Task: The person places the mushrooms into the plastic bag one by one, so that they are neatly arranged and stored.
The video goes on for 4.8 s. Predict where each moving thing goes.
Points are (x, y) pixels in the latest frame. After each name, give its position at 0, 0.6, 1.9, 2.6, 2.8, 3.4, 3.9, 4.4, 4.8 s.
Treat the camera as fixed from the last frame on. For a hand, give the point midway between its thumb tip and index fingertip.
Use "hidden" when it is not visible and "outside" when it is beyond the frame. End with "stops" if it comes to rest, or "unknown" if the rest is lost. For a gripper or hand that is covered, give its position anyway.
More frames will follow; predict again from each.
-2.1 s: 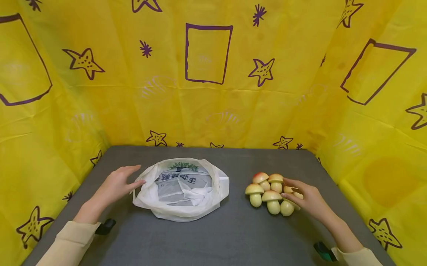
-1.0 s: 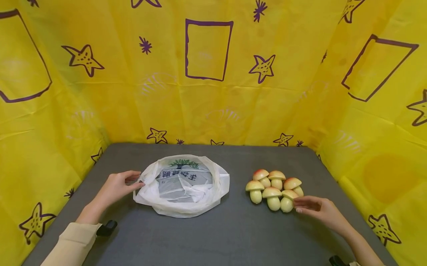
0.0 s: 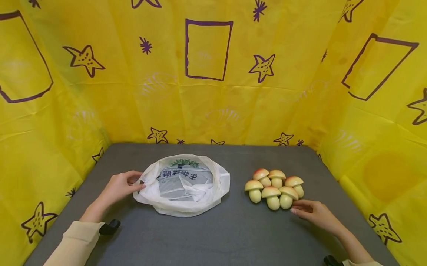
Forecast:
cream toy mushroom with orange cap: (288, 197) (287, 196) (286, 194) (290, 187) (288, 184) (274, 177) (260, 173) (246, 170) (234, 167)
right hand: (291, 209) (290, 206) (286, 203) (290, 194) (289, 192) (273, 185) (260, 180) (246, 177) (234, 174)

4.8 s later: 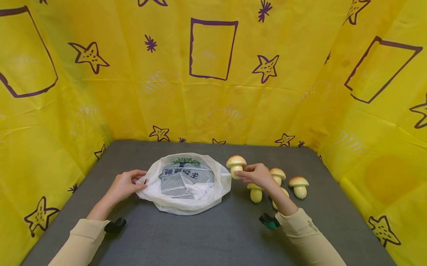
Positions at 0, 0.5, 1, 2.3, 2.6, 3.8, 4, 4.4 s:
cream toy mushroom with orange cap: (236, 166) (221, 161) (205, 160) (181, 162) (178, 164) (175, 166) stops
right hand: (236, 174) (219, 168) (203, 166) (179, 167) (177, 168) (174, 172) stops

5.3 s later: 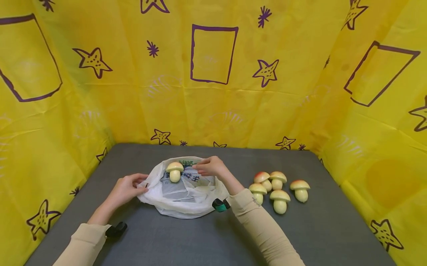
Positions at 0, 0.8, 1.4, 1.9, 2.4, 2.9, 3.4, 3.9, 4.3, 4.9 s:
right hand: (191, 168) (218, 160) (238, 157) (254, 159) (269, 164) (283, 171) (297, 178) (310, 184) (311, 190) (306, 195)

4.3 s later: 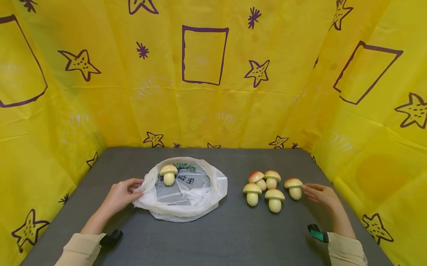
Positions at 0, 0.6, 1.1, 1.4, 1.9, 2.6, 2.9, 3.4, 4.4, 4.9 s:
cream toy mushroom with orange cap: (294, 188) (294, 188) (295, 189) (294, 189) (294, 189) (292, 183) (289, 181) (282, 178) (263, 172) (253, 170)
right hand: (304, 188) (300, 193) (297, 193) (297, 193) (297, 193) (293, 189) (290, 186) (283, 183) (264, 175) (252, 173)

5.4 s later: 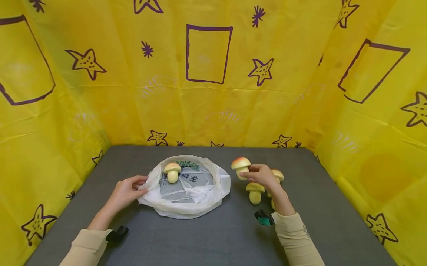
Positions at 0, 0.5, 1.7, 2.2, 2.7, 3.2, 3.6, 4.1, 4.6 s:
cream toy mushroom with orange cap: (242, 168) (229, 166) (207, 164) (201, 164) (192, 164) (190, 166) (190, 168) (189, 170) (188, 172)
right hand: (241, 171) (228, 171) (204, 171) (198, 170) (190, 169) (187, 171) (188, 172) (188, 174) (189, 176)

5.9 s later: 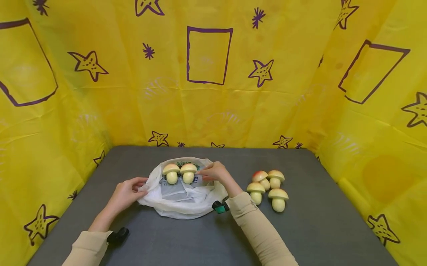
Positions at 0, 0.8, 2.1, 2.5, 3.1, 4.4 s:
right hand: (196, 174) (217, 166) (259, 165) (272, 167) (282, 171) (282, 186)

